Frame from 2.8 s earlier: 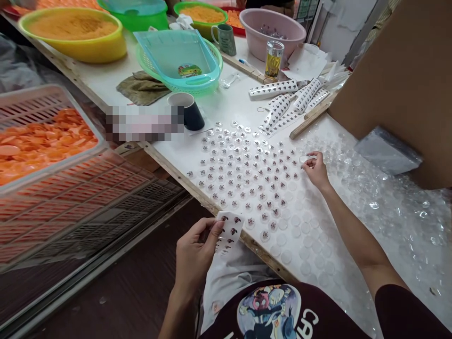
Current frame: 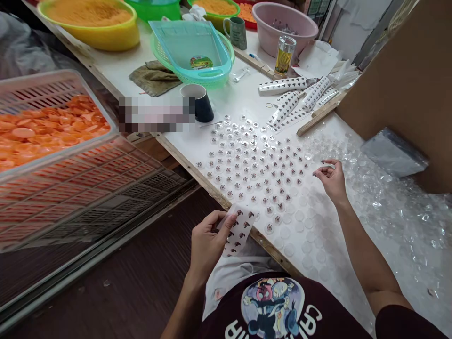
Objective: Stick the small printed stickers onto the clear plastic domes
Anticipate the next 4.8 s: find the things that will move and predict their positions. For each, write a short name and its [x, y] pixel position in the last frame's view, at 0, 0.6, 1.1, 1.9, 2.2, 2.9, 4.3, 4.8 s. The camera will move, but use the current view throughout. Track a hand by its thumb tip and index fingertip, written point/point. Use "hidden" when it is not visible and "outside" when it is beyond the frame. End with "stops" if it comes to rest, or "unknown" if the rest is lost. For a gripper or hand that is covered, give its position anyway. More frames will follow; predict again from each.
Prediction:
short white sticker sheet: [239, 229] [240, 225] [241, 225] [260, 235] [260, 237] [250, 231] [260, 234] [251, 238]
left hand: [235, 216]/[235, 223] [235, 216]/[234, 223] [236, 215]/[234, 224] [255, 223]/[255, 223] [256, 222]/[254, 226] [247, 215]/[244, 221] [255, 218]/[253, 227] [246, 220]/[244, 229]
right hand: [316, 171]/[325, 163] [326, 167]/[328, 166] [319, 177]/[321, 176] [262, 224]/[263, 222] [270, 225]/[270, 226] [339, 186]/[346, 171] [266, 210]/[266, 210] [312, 181]/[316, 185]

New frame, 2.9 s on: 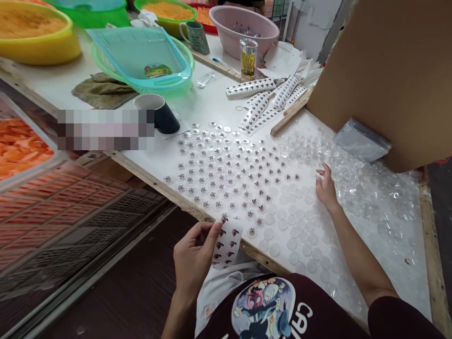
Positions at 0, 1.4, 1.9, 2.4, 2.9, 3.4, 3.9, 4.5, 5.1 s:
short white sticker sheet: [227, 241] [237, 243] [228, 248] [227, 247] [234, 243] [239, 260] [246, 260] [239, 258] [236, 260]
left hand: [221, 226]/[220, 233] [229, 227]/[230, 237] [221, 231]/[221, 241] [219, 231]/[220, 239] [227, 229]/[229, 232] [235, 237]/[235, 246] [240, 245]/[239, 253] [234, 244]/[234, 252] [231, 244]/[230, 253]
right hand: [317, 180]/[321, 165] [239, 218]/[242, 217] [288, 179]/[293, 183] [273, 191]/[273, 193] [241, 234]/[244, 229] [254, 234]/[256, 236] [279, 209]/[288, 192] [285, 199]/[281, 187] [287, 188]/[286, 189]

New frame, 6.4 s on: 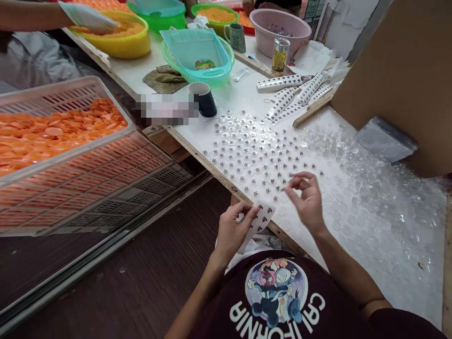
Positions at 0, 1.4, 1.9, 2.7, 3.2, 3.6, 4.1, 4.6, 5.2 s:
short white sticker sheet: [261, 217] [255, 215] [260, 211] [263, 211] [253, 210] [252, 211] [253, 210] [258, 214] [263, 219]
left hand: [256, 209]/[254, 217] [251, 206]/[249, 213] [259, 204]/[259, 204] [259, 207]/[257, 215] [247, 205]/[246, 212] [246, 206]/[246, 212] [247, 206]/[247, 212] [257, 209]/[257, 207] [263, 210]/[260, 218]
right hand: [285, 189]/[293, 178] [287, 188]/[288, 185] [261, 208]/[263, 211] [268, 194]/[273, 182] [284, 206]/[287, 196] [284, 208]/[282, 202] [278, 218]/[277, 220] [267, 211]/[268, 213] [266, 207]/[269, 194]

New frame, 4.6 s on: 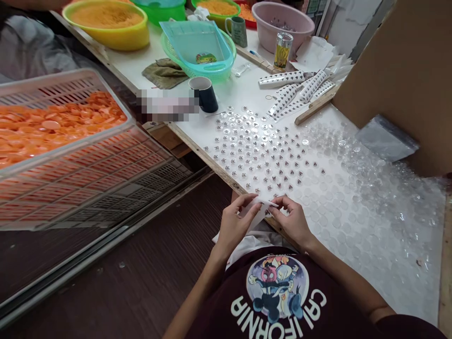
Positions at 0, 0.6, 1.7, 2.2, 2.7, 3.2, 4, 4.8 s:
left hand: [259, 205]/[259, 203] [265, 206]/[262, 214] [255, 203]/[254, 211] [255, 202]/[254, 210] [264, 202]/[264, 204] [264, 202]/[258, 214] [259, 202]/[254, 214] [256, 200]/[252, 212]
right hand: [269, 207]/[270, 209] [268, 203]/[272, 191] [301, 193]/[302, 187] [298, 189]/[297, 183] [268, 207]/[272, 209] [275, 205]/[277, 208] [311, 177]/[316, 169] [307, 167]/[312, 171]

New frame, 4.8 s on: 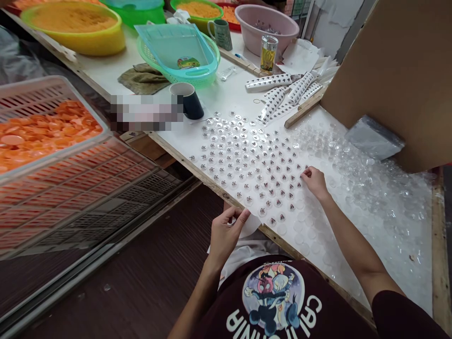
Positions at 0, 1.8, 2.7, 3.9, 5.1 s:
long white sticker strip: [273, 104] [271, 101] [307, 185] [283, 228] [276, 219]
left hand: [248, 211]/[243, 224] [264, 115]/[259, 111] [279, 169]/[274, 151] [266, 206]/[261, 216] [261, 209]/[260, 218]
right hand: [299, 171]/[304, 175] [416, 212]/[409, 210] [283, 183]/[283, 172] [289, 201]/[290, 203] [321, 178]/[324, 167]

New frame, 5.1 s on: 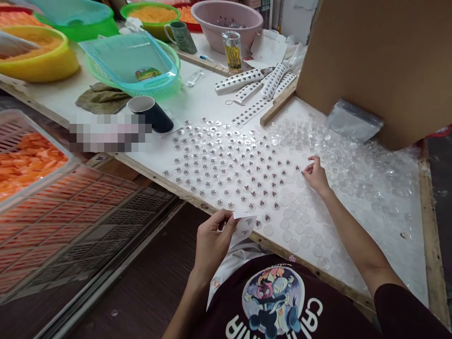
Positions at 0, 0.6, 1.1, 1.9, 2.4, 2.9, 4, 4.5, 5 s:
long white sticker strip: [242, 229] [243, 227] [242, 228] [248, 229] [254, 227] [254, 236] [242, 253] [242, 228] [245, 228]
left hand: [236, 217]/[236, 226] [237, 216]/[237, 225] [235, 216]/[235, 224] [244, 216]/[242, 224] [247, 218]/[251, 222] [253, 218]/[254, 224] [246, 208]/[250, 208] [235, 219]/[235, 225] [240, 221]/[236, 232]
right hand: [304, 172]/[307, 160] [325, 161]/[325, 160] [312, 165]/[313, 162] [277, 192]/[276, 195] [265, 216]/[263, 215] [265, 222]/[264, 213] [243, 220]/[241, 224] [244, 213]/[247, 217] [249, 211]/[249, 200]

